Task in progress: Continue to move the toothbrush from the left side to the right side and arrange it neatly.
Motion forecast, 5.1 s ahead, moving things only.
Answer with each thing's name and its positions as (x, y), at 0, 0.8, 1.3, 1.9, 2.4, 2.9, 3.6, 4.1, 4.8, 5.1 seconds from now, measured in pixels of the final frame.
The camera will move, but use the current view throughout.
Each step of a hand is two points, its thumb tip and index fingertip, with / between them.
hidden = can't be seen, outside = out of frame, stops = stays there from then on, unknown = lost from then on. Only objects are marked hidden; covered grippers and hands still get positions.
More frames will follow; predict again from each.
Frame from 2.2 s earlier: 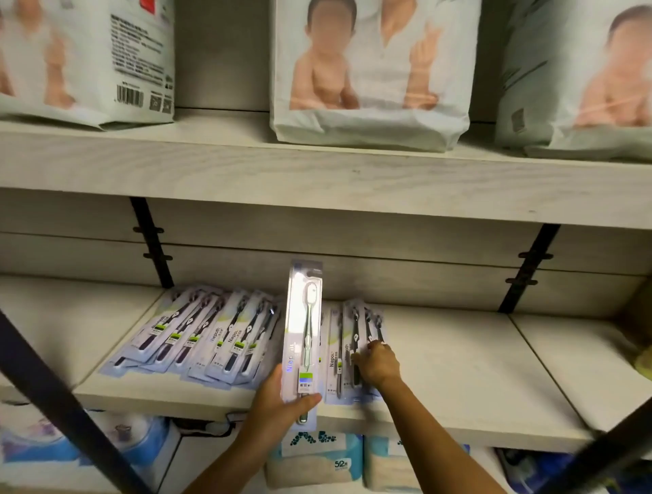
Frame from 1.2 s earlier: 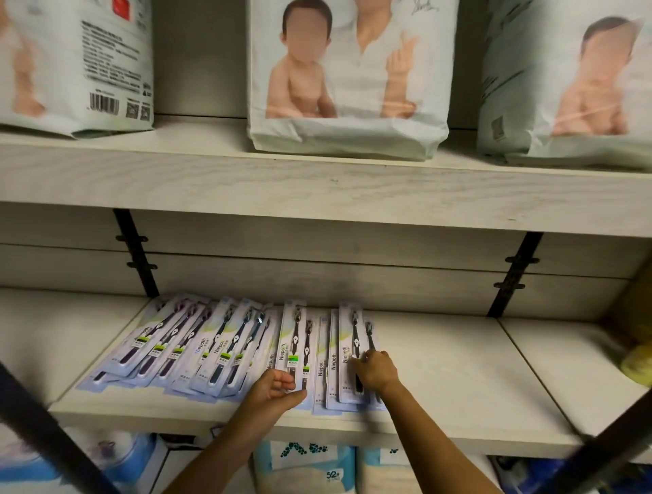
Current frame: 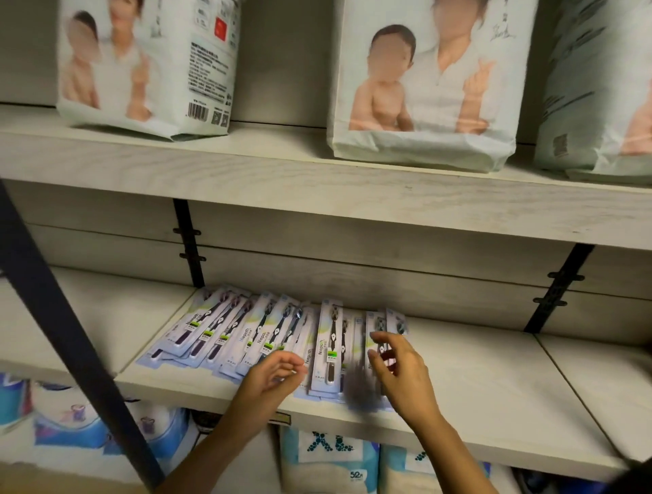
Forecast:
left hand: (303, 375)/(305, 369) (29, 332)/(48, 317) outside outside outside outside outside outside outside outside
right hand: (369, 349)/(368, 333) (44, 331)/(54, 313) outside outside outside outside outside outside outside outside

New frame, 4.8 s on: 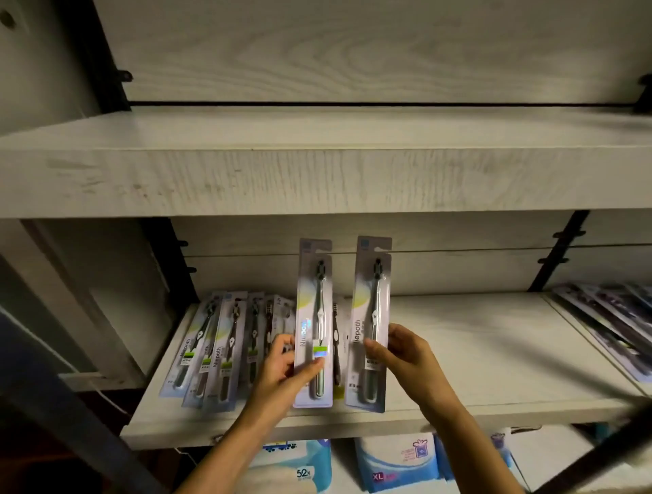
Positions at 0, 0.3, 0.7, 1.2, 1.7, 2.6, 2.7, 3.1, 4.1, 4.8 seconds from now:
green toothbrush in lilac pack: (370, 324) (439, 333) (643, 354) outside outside outside outside outside hidden hidden
green toothbrush in lilac pack: (315, 323) (376, 326) (544, 355) outside outside outside outside outside outside outside
left hand: (327, 364)/(312, 343) (389, 386)/(378, 355) (598, 433)/(552, 394) outside outside outside outside outside outside outside
right hand: (368, 343)/(365, 329) (437, 364)/(430, 347) (647, 398)/(614, 370) outside outside outside outside outside outside outside

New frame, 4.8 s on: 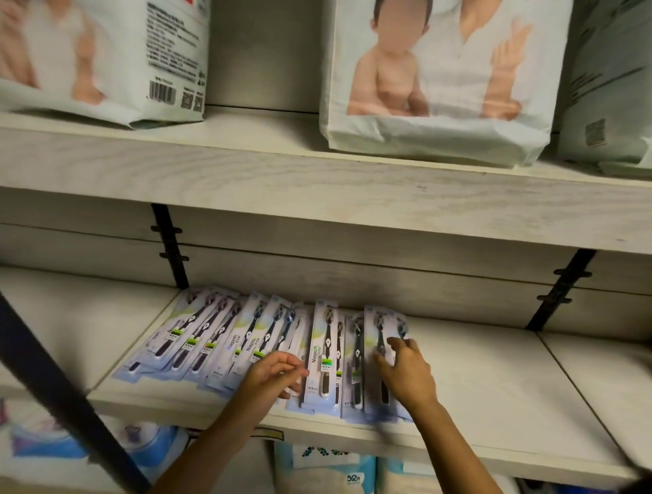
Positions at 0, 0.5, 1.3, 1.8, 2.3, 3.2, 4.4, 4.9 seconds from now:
left hand: (304, 369)/(304, 368) (177, 346)/(193, 334) outside outside outside outside outside outside
right hand: (374, 350)/(383, 339) (219, 344)/(219, 328) outside outside outside outside outside outside

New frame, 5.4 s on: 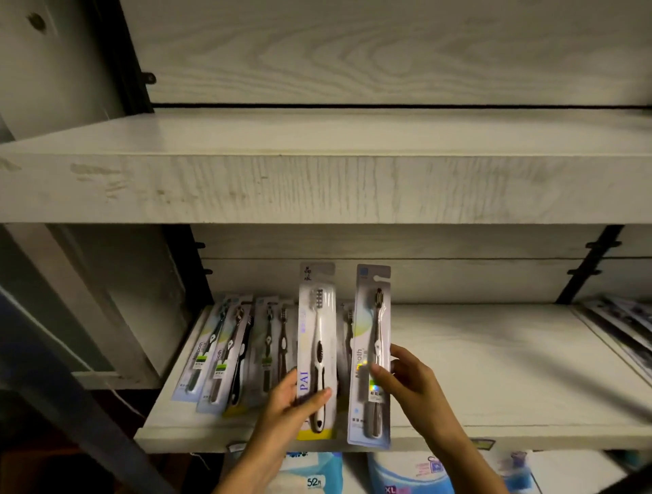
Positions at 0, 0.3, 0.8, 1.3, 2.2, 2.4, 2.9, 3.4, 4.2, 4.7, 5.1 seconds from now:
brown toothbrush in lilac pack: (371, 355) (439, 364) outside outside outside outside outside outside outside outside hidden
white toothbrush in white-yellow pack: (317, 351) (373, 361) (580, 398) outside outside outside outside outside outside outside (642, 378)
left hand: (334, 394)/(314, 362) (420, 444)/(386, 398) outside/(638, 444) outside outside outside outside outside outside outside outside
right hand: (372, 367)/(371, 348) (446, 391)/(439, 361) outside outside outside outside outside outside outside outside outside

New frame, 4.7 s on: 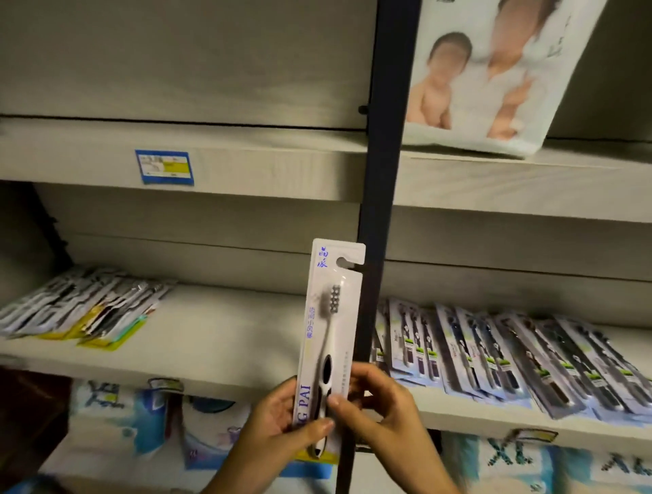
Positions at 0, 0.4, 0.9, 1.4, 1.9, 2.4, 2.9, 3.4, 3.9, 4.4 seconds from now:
white toothbrush in white-yellow pack: (328, 349) (247, 329) (297, 336) (300, 346) (297, 336) stops
brown toothbrush in lilac pack: hidden hidden hidden (37, 300) (37, 300) (37, 300) (41, 296) (44, 296) (40, 291) (22, 290)
left hand: (341, 443)/(330, 382) (236, 404)/(241, 361) (147, 341)/(158, 330) (130, 334)/(137, 323) (38, 330)/(43, 328) outside (30, 312)/(29, 302) (31, 319)/(26, 304) (23, 323)/(16, 304) outside
right hand: (325, 404)/(326, 375) (220, 364)/(230, 339) (277, 331)/(287, 334) (272, 330)/(287, 324) (108, 314)/(103, 302) (55, 318)/(48, 308) (28, 306)/(17, 298) (15, 302)/(4, 294) (9, 301)/(1, 292) (2, 295)/(18, 291)

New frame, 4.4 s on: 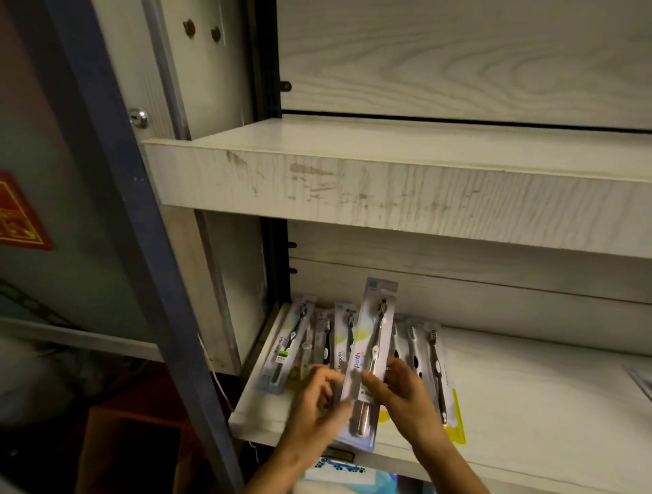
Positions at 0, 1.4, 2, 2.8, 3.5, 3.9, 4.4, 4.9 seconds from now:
brown toothbrush in lilac pack: (369, 364) (508, 397) outside outside outside outside outside outside
green toothbrush in lilac pack: (287, 344) (451, 377) outside outside outside outside outside outside
left hand: (359, 397)/(349, 381) (496, 485)/(447, 405) outside outside outside outside outside outside
right hand: (361, 375)/(364, 364) (517, 430)/(510, 402) outside outside outside outside outside outside

